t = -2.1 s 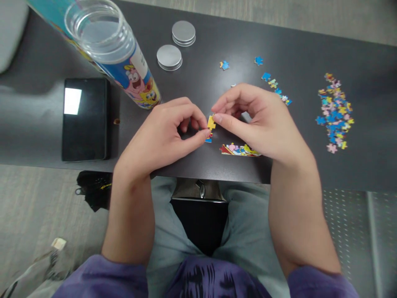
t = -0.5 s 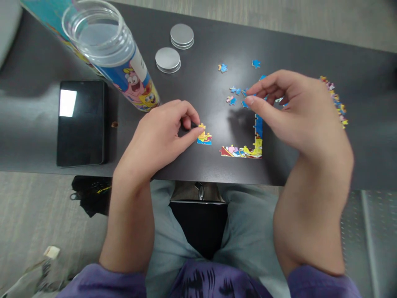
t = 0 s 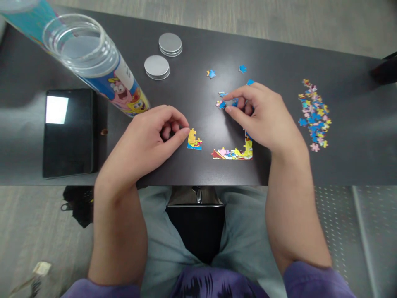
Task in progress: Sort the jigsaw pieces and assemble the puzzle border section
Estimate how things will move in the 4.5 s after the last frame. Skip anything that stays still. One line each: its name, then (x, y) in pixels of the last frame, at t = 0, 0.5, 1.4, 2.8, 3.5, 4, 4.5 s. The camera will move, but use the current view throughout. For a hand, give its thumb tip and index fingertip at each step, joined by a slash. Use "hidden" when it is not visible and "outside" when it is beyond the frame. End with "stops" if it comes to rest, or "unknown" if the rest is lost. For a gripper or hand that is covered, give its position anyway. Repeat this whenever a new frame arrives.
blue jigsaw piece with yellow-orange tabs: (211, 74) (211, 74) (211, 74) (211, 74) (211, 75) (210, 83) (218, 101)
left hand: (188, 131)/(188, 131) (188, 131)/(190, 129) (192, 132)/(189, 127) (194, 137)/(190, 128) (192, 134)/(190, 126) stops
right hand: (229, 109)/(221, 107) (225, 106)/(222, 106) (251, 104)/(246, 103) (242, 103)/(242, 95) (213, 83)/(211, 80) (211, 91)/(214, 84) (218, 107)/(223, 100)

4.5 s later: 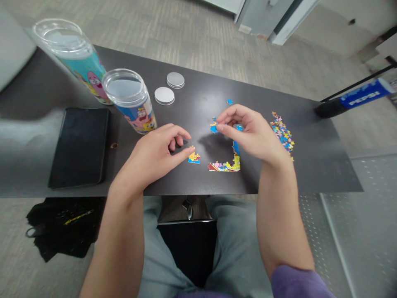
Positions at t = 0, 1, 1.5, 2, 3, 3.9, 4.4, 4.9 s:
blue jigsaw piece with yellow-orange tabs: (215, 127) (209, 139) (204, 142) (204, 139) (202, 143) (202, 144) (204, 148) (204, 144)
left hand: (193, 149)/(189, 143) (205, 144)/(200, 148) (205, 142)/(196, 146) (194, 150)/(193, 144) (191, 152)/(193, 146) (193, 159)/(193, 151) (195, 161)/(193, 154) (194, 153)/(191, 153)
right hand: (214, 129)/(217, 125) (202, 152)/(202, 137) (202, 143)/(201, 142) (205, 139)/(204, 137) (203, 143)/(201, 143) (200, 148)/(203, 144) (205, 152)/(205, 147) (198, 144)/(199, 142)

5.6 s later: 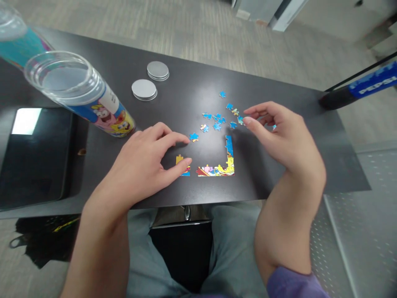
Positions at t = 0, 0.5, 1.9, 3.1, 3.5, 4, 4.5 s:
blue jigsaw piece with yellow-orange tabs: (194, 137) (194, 137) (194, 137) (191, 127) (192, 128) (190, 131) (190, 141)
left hand: (189, 157)/(189, 144) (187, 157)/(190, 136) (186, 167)/(184, 166) (190, 150)/(189, 131) (191, 150)/(191, 132) (186, 138)/(186, 129) (186, 143)/(187, 136)
right hand: (243, 122)/(242, 120) (249, 124)/(252, 121) (245, 121)/(243, 119) (238, 124)/(242, 122) (238, 124)/(242, 121) stops

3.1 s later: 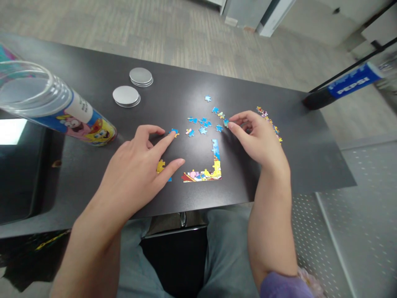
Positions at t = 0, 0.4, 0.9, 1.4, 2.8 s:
blue jigsaw piece with yellow-orange tabs: (175, 132) (175, 133) (175, 136) (174, 147) (174, 176)
left hand: (175, 155)/(175, 136) (177, 155)/(177, 136) (172, 144)/(172, 134) (171, 149)/(173, 141) (162, 163)/(164, 161)
right hand: (224, 127)/(228, 125) (224, 127)/(228, 124) (223, 127)/(227, 122) (226, 125)/(226, 122) (180, 170)/(181, 177)

